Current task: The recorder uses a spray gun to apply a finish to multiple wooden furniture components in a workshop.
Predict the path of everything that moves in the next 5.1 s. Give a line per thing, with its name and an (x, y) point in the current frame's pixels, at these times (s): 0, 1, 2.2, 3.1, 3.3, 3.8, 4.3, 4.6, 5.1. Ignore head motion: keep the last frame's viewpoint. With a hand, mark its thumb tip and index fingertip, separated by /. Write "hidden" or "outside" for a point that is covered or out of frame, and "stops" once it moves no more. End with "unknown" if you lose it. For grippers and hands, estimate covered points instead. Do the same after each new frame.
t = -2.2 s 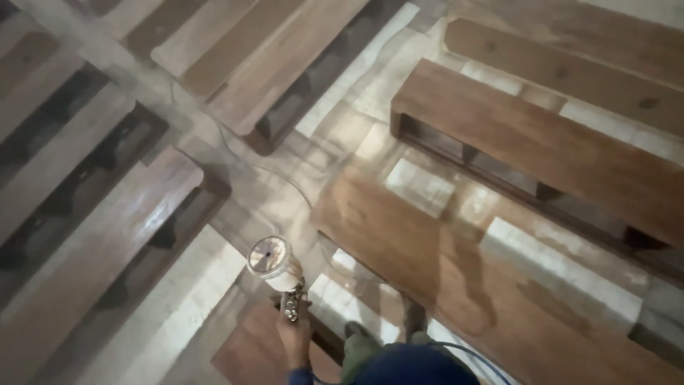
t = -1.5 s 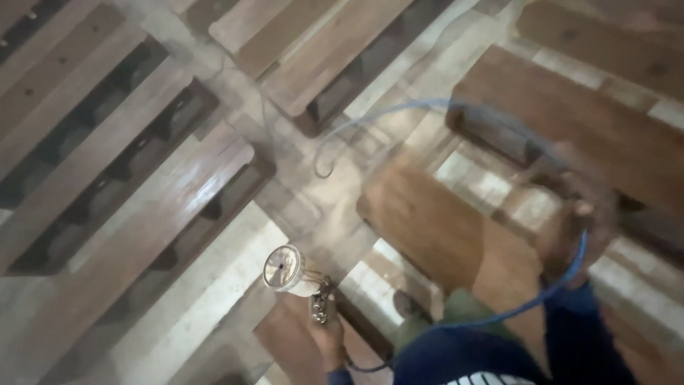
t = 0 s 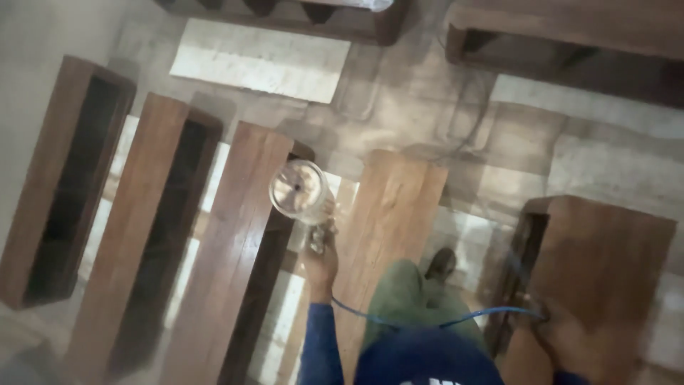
spray gun with paint cup: (310, 212) (296, 366) (334, 193) outside outside outside outside outside outside
blue air hose: (497, 310) (487, 294) (539, 287) (471, 359) outside outside outside outside outside
left hand: (329, 233)/(327, 222) (329, 368)/(323, 365) (361, 199)/(358, 200) outside outside outside outside outside outside
right hand: (529, 311)/(529, 300) (513, 294)/(519, 286) (563, 294)/(559, 317) (486, 344)/(486, 336) outside/(447, 381) outside outside outside (451, 368)/(456, 361)

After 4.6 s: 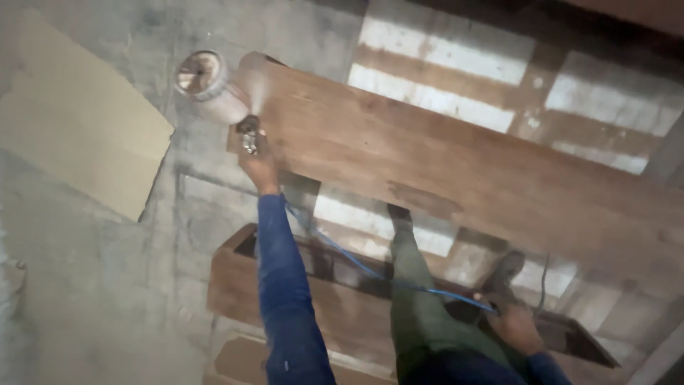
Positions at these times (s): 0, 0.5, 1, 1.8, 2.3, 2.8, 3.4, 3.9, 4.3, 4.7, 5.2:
spray gun with paint cup: (228, 105) (446, 147) outside (568, 186) (317, 149) (199, 131) (496, 181) outside outside (517, 186) (279, 163)
blue air hose: (444, 294) (498, 317) (546, 368) (498, 332) (457, 312) (431, 303) (502, 342) (529, 379) (522, 369) (506, 330) (439, 309)
left hand: (262, 134)/(250, 130) (453, 184)/(447, 181) outside (563, 221)/(555, 211) (340, 177)/(332, 171) (243, 153)/(228, 146) (495, 218)/(489, 211) outside outside (514, 222)/(504, 212) (302, 189)/(294, 181)
right hand: (484, 307)/(485, 294) (536, 330)/(536, 330) outside/(561, 383) (511, 358)/(514, 356) (494, 322)/(497, 306) (473, 319)/(478, 307) (517, 362)/(531, 351) outside outside/(526, 383) (532, 351)/(525, 346) (482, 316)/(484, 303)

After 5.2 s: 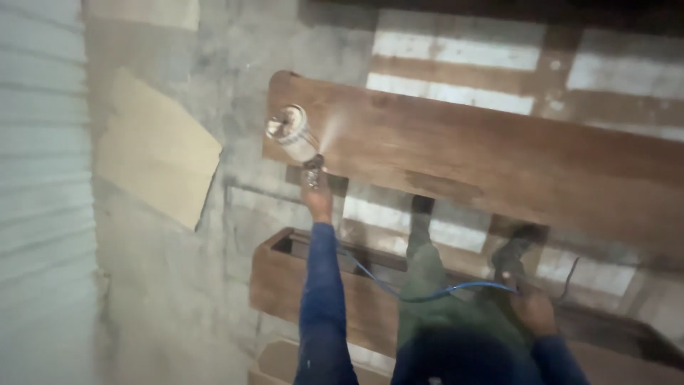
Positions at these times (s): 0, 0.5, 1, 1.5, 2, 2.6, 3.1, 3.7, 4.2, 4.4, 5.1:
spray gun with paint cup: (301, 148) (260, 143) (506, 162) outside outside (335, 160) (248, 150) (551, 182) outside outside (372, 170)
blue air hose: (465, 286) (461, 277) (535, 322) (604, 372) (549, 340) (470, 285) (460, 288) (542, 349) (563, 380) (562, 377) (474, 304)
left hand: (322, 169)/(315, 163) (290, 163)/(281, 158) (509, 198)/(507, 186) outside outside/(681, 210) (359, 185)/(354, 179) (282, 174)/(267, 171) (549, 220)/(546, 209) outside outside (388, 198)/(382, 196)
right hand: (509, 289)/(511, 277) (504, 288)/(507, 274) (558, 339)/(567, 329) outside/(601, 384) (561, 359)/(552, 355) (510, 291)/(511, 288) (504, 298)/(507, 289) (568, 361)/(567, 358) outside outside (506, 302)/(511, 303)

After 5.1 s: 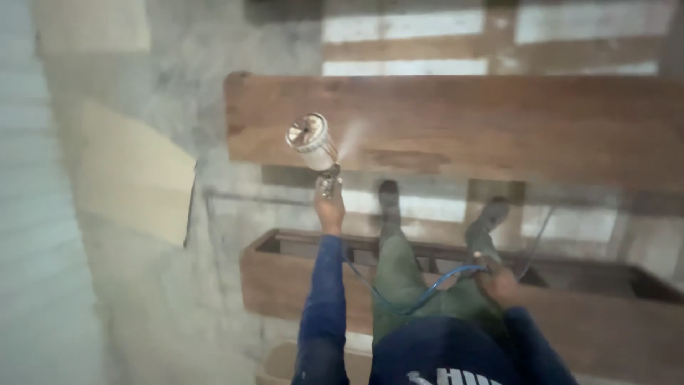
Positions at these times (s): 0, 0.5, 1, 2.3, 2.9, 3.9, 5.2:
spray gun with paint cup: (320, 156) (190, 177) (376, 164) (477, 168) (233, 187) (515, 181) (378, 187)
blue air hose: (449, 275) (387, 282) (457, 290) (498, 305) (391, 300) (508, 316) (463, 302)
left hand: (340, 181)/(334, 181) (221, 188)/(210, 188) (382, 195)/(376, 188) (474, 201)/(467, 189) (254, 207)/(247, 203) (507, 215)/(499, 203) (391, 213)/(383, 203)
right hand: (477, 268)/(484, 268) (412, 264)/(420, 258) (487, 286)/(492, 277) (531, 293)/(532, 286) (417, 277)/(424, 270) (535, 312)/(537, 309) (495, 292)/(499, 280)

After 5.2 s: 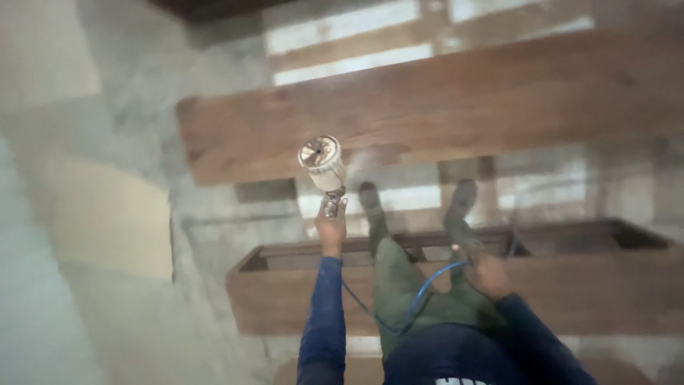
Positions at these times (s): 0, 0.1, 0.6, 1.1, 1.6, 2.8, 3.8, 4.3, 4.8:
spray gun with paint cup: (328, 178) (286, 188) (154, 222) (317, 179) (615, 125) (278, 200) (292, 209) (549, 163) outside
blue air hose: (434, 276) (418, 278) (344, 285) (414, 273) (522, 277) (389, 284) (401, 285) (502, 282) (546, 282)
left hand: (345, 201)/(337, 193) (305, 211)/(299, 207) (184, 232)/(175, 231) (327, 206)/(319, 199) (592, 162)/(589, 145) (294, 222)/(285, 219) (305, 233)/(299, 231) (536, 188)/(533, 174) outside
right hand: (462, 260)/(464, 248) (437, 257)/(442, 247) (367, 267)/(370, 257) (446, 268)/(448, 255) (545, 286)/(550, 276) (413, 264)/(415, 256) (430, 268)/(426, 255) (525, 287)/(530, 271) (571, 295)/(556, 293)

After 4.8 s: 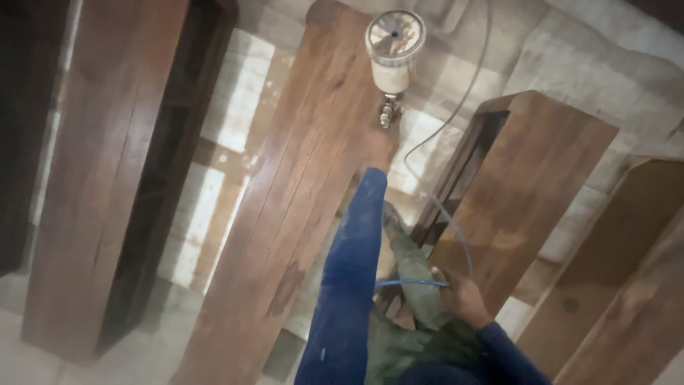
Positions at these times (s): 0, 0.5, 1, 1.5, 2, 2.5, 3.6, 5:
spray gun with paint cup: (392, 75) (297, 285) outside outside outside (188, 342) (361, 71) (415, 270)
blue air hose: (417, 281) (381, 317) outside outside outside (356, 320) (416, 233) (415, 298)
left hand: (398, 115)/(388, 109) (314, 308)/(302, 298) outside outside outside (221, 343)/(214, 344) (359, 107)/(356, 104) (398, 287)/(402, 269)
right hand: (435, 275)/(437, 274) (384, 291)/(387, 282) outside/(338, 370) outside/(315, 378) (321, 371)/(318, 364) (373, 301)/(363, 287) (438, 222)/(443, 216) (463, 310)/(461, 297)

